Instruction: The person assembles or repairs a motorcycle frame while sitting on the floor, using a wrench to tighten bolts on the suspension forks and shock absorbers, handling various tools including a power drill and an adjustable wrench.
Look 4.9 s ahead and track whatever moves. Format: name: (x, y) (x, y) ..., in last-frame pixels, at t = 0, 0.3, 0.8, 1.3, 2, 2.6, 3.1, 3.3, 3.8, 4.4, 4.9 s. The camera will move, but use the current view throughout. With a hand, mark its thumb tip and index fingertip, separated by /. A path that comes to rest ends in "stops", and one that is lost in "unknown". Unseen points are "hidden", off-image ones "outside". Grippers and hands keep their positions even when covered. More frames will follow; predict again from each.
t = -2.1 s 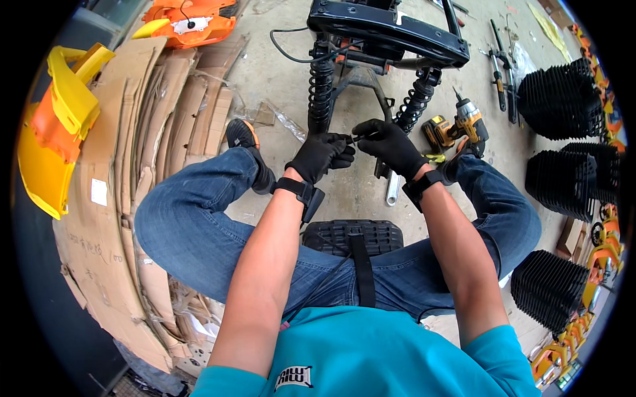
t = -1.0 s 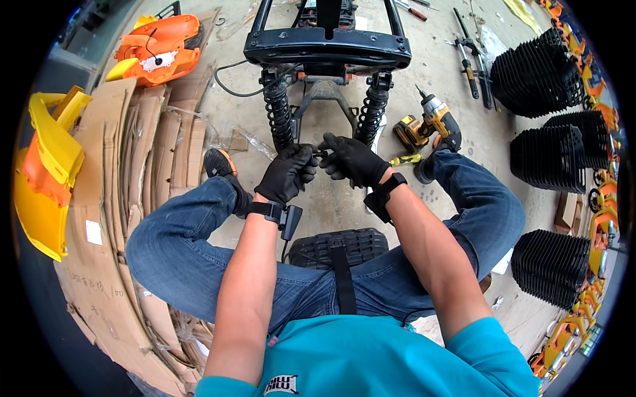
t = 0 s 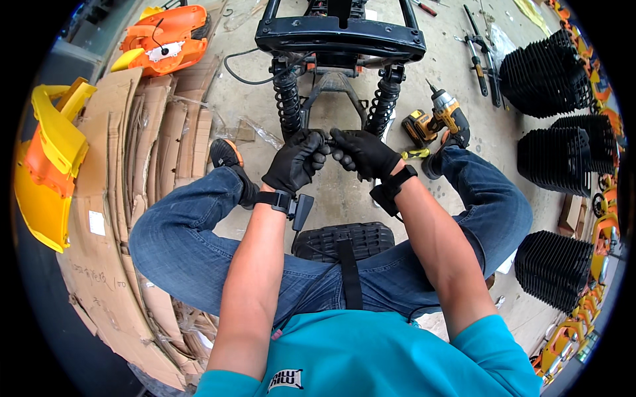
small dark bolt: (329, 141) (326, 138) (325, 138) (328, 138) (325, 140) (326, 141) (325, 139) (330, 140) (326, 141) (274, 150) hidden
left hand: (314, 135)/(324, 134) (313, 132)/(322, 132) (311, 133)/(322, 132) (307, 133)/(318, 132) (309, 133)/(320, 133) (309, 133)/(319, 135) (309, 134)/(320, 134) (311, 134)/(321, 134) (310, 134)/(321, 134) (261, 146)/(265, 146) (284, 151)/(288, 151)
right hand: (335, 131)/(333, 149) (336, 134)/(332, 134) (338, 124)/(330, 137) (337, 128)/(329, 139) (336, 133)/(328, 136) (336, 136)/(330, 137) (335, 136)/(330, 138) (336, 141)/(332, 144) (335, 145)/(330, 143) (319, 171)/(316, 169) (327, 170)/(326, 171)

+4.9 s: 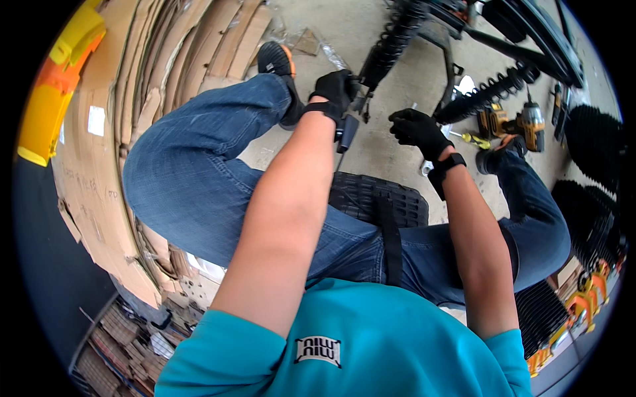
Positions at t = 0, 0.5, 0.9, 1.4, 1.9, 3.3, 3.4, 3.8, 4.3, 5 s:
left hand: (352, 79)/(355, 80) (370, 83)/(373, 83) (373, 73)/(372, 74) (367, 72)/(367, 71) (355, 82)/(358, 75) (362, 96)/(364, 81) (361, 97)/(362, 80) stops
right hand: (398, 120)/(393, 120) (406, 106)/(401, 107) (401, 78)/(399, 71) (397, 72)/(393, 65) (383, 70)/(385, 64) (387, 90)/(384, 83) (386, 90)/(383, 84) (381, 94)/(381, 87) (382, 90)/(381, 85) (378, 89)/(378, 91)

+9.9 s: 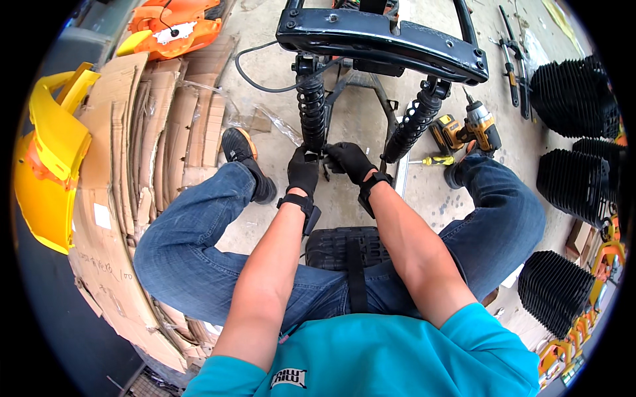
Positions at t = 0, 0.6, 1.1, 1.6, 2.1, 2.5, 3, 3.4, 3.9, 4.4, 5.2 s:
left hand: (313, 158)/(312, 147) (312, 158)/(310, 145) (313, 158)/(309, 146) (314, 158)/(310, 145) (317, 159)/(312, 145) (316, 157)/(312, 145) (317, 156)/(312, 146) (316, 153)/(312, 147) (311, 150)/(313, 149) stops

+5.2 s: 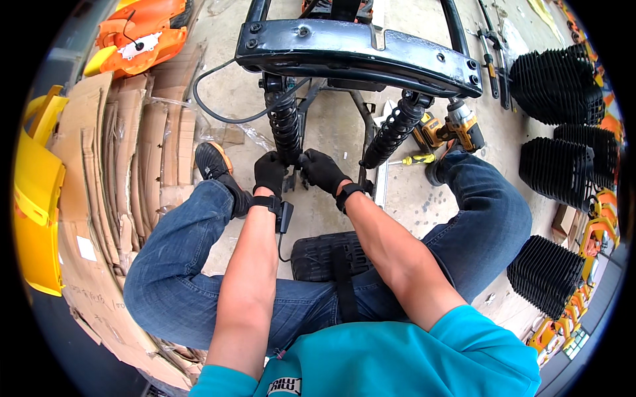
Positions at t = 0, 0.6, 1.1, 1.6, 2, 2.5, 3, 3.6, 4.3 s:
left hand: (285, 157)/(288, 155) (269, 152)/(272, 153) (209, 94)/(217, 94) (290, 9)/outside (365, 53)/(345, 18) (467, 81)/(473, 26) (449, 105)/(439, 64) (406, 100)/(366, 83) (388, 107)/(356, 123)
right hand: (300, 159)/(302, 164) (319, 175)/(324, 172) (358, 155)/(356, 156) (491, 132)/(479, 128) (570, 190)/(564, 186) (456, 204)/(457, 204) (469, 211)/(467, 214) (499, 280)/(494, 286) (548, 196)/(544, 202)

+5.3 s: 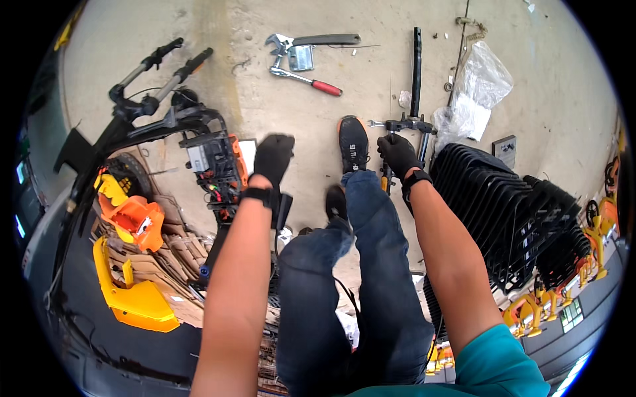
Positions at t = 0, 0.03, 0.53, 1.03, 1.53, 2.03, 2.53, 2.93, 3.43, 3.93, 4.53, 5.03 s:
red-handled ratchet wrench: (307, 81) (307, 81) (307, 81) (303, 80) (283, 46) (320, 46) (319, 44) (319, 67) (294, 165) (332, 270) (372, 342) (320, 347)
grey-handled adjustable wrench: (313, 41) (313, 41) (313, 41) (313, 41) (313, 41) (326, 43) (313, 43) (325, 72) (309, 167) (336, 273) (381, 335) (366, 335)
small silver spanner: (378, 124) (378, 124) hidden hidden hidden hidden hidden (379, 122) (413, 168) (364, 245) (354, 310) (354, 322)
left hand: (289, 147)/(288, 148) (289, 139)/(289, 137) (295, 85)/(293, 92) (303, 80)/(305, 78) (291, 54)/(287, 57) (321, 44)/(327, 32) (313, 46)/(316, 38) (314, 76)/(313, 67) (305, 181)/(299, 171) (340, 273)/(333, 266) (378, 341)/(376, 333) (326, 344)/(322, 340)
right hand: (379, 140)/(381, 146) (380, 137)/(381, 144) (367, 132)/(375, 130) (376, 133)/(377, 133) (376, 137)/(379, 137) (370, 134)/(373, 133) (375, 129)/(374, 130) (371, 132)/(370, 142) (417, 176)/(417, 178) (370, 267)/(362, 265) (374, 324)/(363, 315) (358, 331)/(354, 330)

